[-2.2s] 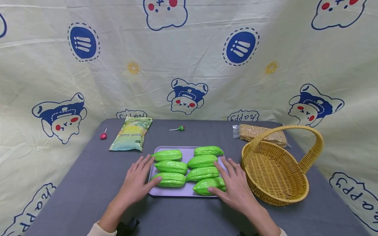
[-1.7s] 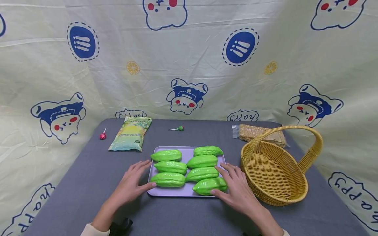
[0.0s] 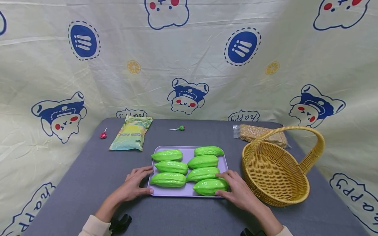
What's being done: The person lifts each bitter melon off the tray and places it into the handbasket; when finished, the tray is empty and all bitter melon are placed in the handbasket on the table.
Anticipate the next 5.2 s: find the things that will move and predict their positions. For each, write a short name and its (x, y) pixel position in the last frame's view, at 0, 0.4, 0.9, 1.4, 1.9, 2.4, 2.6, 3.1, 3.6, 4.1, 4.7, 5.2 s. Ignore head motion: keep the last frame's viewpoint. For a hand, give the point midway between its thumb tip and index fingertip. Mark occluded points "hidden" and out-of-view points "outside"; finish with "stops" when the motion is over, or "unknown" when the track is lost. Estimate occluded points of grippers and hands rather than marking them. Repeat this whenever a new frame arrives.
green bitter melon: (211, 187) (211, 187) (211, 187) (216, 184) (228, 181) (246, 176) (253, 176) (267, 173) (275, 170) (276, 164) (274, 157) (271, 154)
right hand: (221, 183) (222, 184) (223, 184) (228, 182) (241, 179) (257, 176) (265, 175) (278, 172) (285, 169) (287, 163) (283, 156) (279, 152)

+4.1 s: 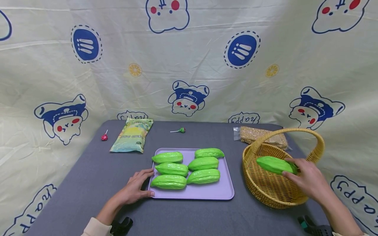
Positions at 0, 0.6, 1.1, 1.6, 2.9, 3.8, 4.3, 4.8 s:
green bitter melon: (276, 166) (274, 159) (271, 156) (267, 156) (264, 158) stops
right hand: (287, 165) (284, 157) (279, 154) (276, 154) (272, 157) (271, 155) (273, 152) (275, 152)

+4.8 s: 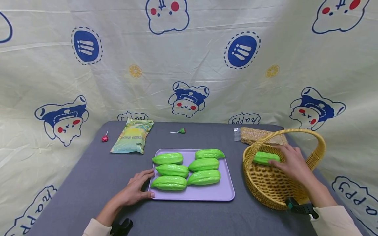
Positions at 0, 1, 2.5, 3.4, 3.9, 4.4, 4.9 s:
green bitter melon: (204, 177) (204, 177) (204, 177) (203, 177) (204, 177) (206, 177) (215, 177)
right hand: (275, 153) (259, 171) (218, 176) (214, 176) (214, 175) (217, 176) (226, 177)

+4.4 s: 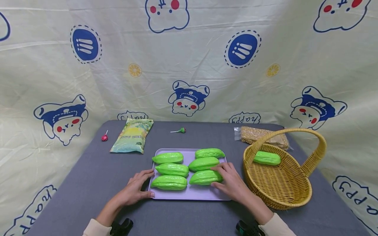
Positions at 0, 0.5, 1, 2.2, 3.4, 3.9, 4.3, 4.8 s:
green bitter melon: (206, 177) (215, 177) (231, 175) (274, 171) (274, 161) (271, 162) (269, 165) (270, 168)
right hand: (218, 176) (227, 176) (243, 174) (285, 171) (282, 159) (278, 161) (277, 164) (278, 167)

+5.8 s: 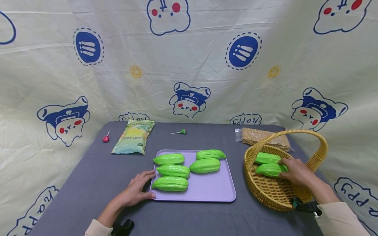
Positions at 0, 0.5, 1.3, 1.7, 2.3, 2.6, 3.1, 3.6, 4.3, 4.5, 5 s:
right hand: (282, 169) (281, 170) (280, 167) (279, 166) (272, 167) (266, 170) (248, 175) (233, 175) (223, 170) (221, 169) (217, 166)

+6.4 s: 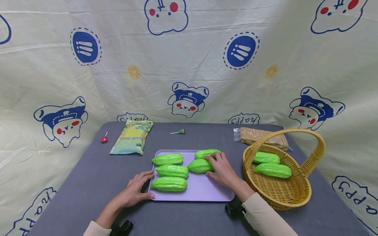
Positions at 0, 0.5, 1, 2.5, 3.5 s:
green bitter melon: (203, 166) (203, 166) (205, 165) (229, 168) (267, 173)
right hand: (211, 164) (212, 164) (216, 164) (240, 169) (277, 174)

